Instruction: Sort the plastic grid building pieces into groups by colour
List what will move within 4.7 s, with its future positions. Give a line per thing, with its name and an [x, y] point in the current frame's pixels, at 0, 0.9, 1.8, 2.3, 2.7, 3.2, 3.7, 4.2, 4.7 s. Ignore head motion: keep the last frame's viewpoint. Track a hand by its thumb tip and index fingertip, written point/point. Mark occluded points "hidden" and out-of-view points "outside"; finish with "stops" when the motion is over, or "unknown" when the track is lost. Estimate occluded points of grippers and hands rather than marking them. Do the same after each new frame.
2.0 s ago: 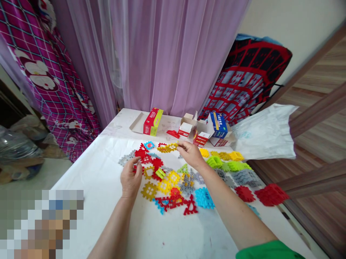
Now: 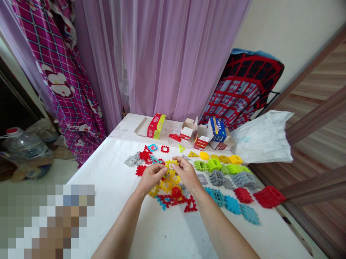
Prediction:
mustard square grid piece: [172, 165] [227, 143] hidden hidden hidden hidden hidden hidden hidden
mustard square grid piece: [169, 167] [227, 144] hidden hidden hidden hidden hidden hidden hidden
mustard square window piece: [159, 172] [159, 172] [159, 172] [159, 172] [159, 172] [163, 164] [162, 171] [161, 166] [169, 164]
left hand: [168, 168]/[166, 171] [142, 161]/[143, 161] [139, 157]/[143, 160] [135, 157]/[140, 161] [129, 157]/[137, 160] [151, 161]/[151, 164] [158, 167]/[157, 167] stops
right hand: [172, 164]/[172, 159] [225, 150]/[225, 140] unknown

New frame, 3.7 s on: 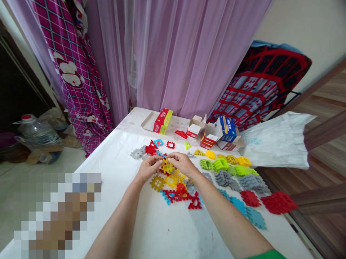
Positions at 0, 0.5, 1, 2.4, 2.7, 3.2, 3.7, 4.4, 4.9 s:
mustard square window piece: [168, 166] [167, 161] [174, 160] hidden hidden hidden hidden hidden hidden
mustard square grid piece: [157, 183] [157, 183] [157, 183] [157, 183] [157, 183] [157, 183] [168, 166] [170, 171] [211, 156]
left hand: [164, 162]/[163, 161] [165, 162]/[159, 162] [166, 162]/[162, 162] [168, 161]/[163, 162] [161, 157]/[159, 157] [146, 150]/[150, 150] [160, 159]/[161, 158] [168, 169]/[164, 171] [166, 164]/[167, 164]
right hand: [168, 159]/[166, 159] [167, 168]/[170, 159] [177, 165]/[177, 156] [237, 157]/[229, 151] [209, 155]/[204, 150] [157, 191]/[160, 183] [174, 165]/[171, 167] [169, 175]/[169, 166] [211, 164]/[208, 151]

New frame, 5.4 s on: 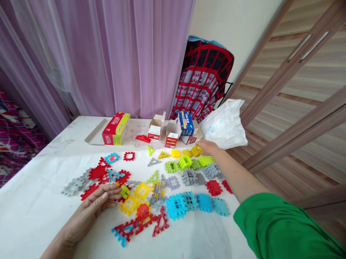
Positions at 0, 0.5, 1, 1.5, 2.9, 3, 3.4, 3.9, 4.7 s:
mustard square frame piece: hidden hidden [112, 193] [112, 193] [122, 190] [141, 175] [200, 148] hidden hidden
left hand: [107, 193]/[117, 188] [105, 191]/[113, 187] [57, 187]/[65, 185] [58, 186]/[64, 185] [111, 198]/[116, 196] [109, 196]/[116, 191] [106, 190]/[114, 187] [104, 188]/[110, 186] [103, 203]/[101, 200]
right hand: [199, 154]/[194, 146] [200, 155]/[195, 146] [168, 156]/[164, 153] [109, 204]/[110, 195] [126, 198]/[124, 185] [142, 185]/[138, 170] [202, 153]/[196, 143] [200, 154]/[193, 145] [168, 206]/[160, 202]

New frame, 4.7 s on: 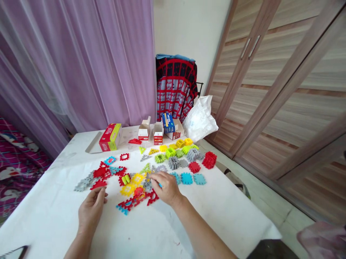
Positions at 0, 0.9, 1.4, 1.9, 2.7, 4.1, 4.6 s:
lime green triangle piece: [142, 150] [142, 150] [142, 150] [142, 150] [142, 150] [140, 158] [142, 159]
left hand: [107, 187]/[105, 189] [108, 204]/[110, 204] [95, 186]/[93, 181] [117, 175]/[114, 169] [138, 157]/[136, 153] [139, 162]/[138, 162] [143, 159]/[141, 161]
right hand: [153, 179]/[147, 178] [196, 140]/[192, 137] unknown

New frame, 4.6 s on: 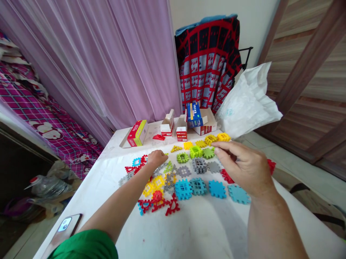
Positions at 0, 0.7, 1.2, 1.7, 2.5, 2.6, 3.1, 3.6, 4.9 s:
lime green triangle piece: [164, 157] [167, 159] [167, 159] [167, 159] [168, 159] [168, 160] [172, 159] [173, 159] [165, 163]
lime green triangle piece: [169, 168] [169, 168] [167, 168] [165, 158] [168, 159] [168, 159] [172, 159] [172, 159] [165, 162]
left hand: [165, 157]/[163, 159] [162, 171]/[162, 170] [168, 169]/[165, 168] [164, 161]/[165, 157] [164, 160]/[166, 158] [165, 161]/[167, 159] [170, 160]/[169, 160] [171, 161]/[170, 159] [135, 199]/[137, 194]
right hand: [218, 149]/[212, 147] [218, 148]/[211, 146] [210, 150]/[204, 148] [210, 150]/[205, 149] [210, 151]/[204, 150] [209, 151]/[204, 150] [210, 151]/[204, 150] [210, 151]/[204, 150] [153, 212]/[146, 211]

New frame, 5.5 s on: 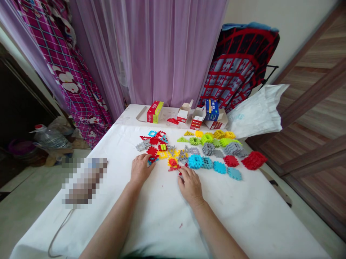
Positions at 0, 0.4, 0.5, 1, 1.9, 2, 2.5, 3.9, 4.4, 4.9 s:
red triangle piece: [183, 171] [169, 160] [167, 158] [167, 158] [167, 158] [167, 158] [168, 159] [183, 154] stops
red triangle piece: [152, 159] [153, 159] [152, 158] [153, 158] [161, 164] [162, 165] [162, 161] [168, 159] [168, 159] [176, 155]
red round gear piece: [173, 163] [162, 156] [160, 154] [159, 155] [159, 155] [159, 155] [159, 155] [159, 155] [159, 155] hidden
bright yellow square piece: [163, 155] [156, 149] stops
lime green ridged piece: [163, 147] [160, 141] stops
left hand: [154, 163]/[152, 156] [153, 161]/[151, 155] [153, 161]/[151, 155] [153, 161]/[152, 155] [156, 163]/[156, 160] [157, 164]/[157, 161] [158, 164]/[159, 161] [156, 159]/[156, 157] [159, 162]/[157, 156] [177, 157]/[176, 150]
right hand: [181, 175]/[177, 169] [166, 169]/[162, 162] [165, 167]/[161, 160] [163, 154]/[162, 149] [169, 165]/[166, 166] [170, 166]/[168, 167] [172, 165]/[170, 160] [240, 131]/[236, 130] [227, 133]/[223, 130] [226, 133]/[223, 130]

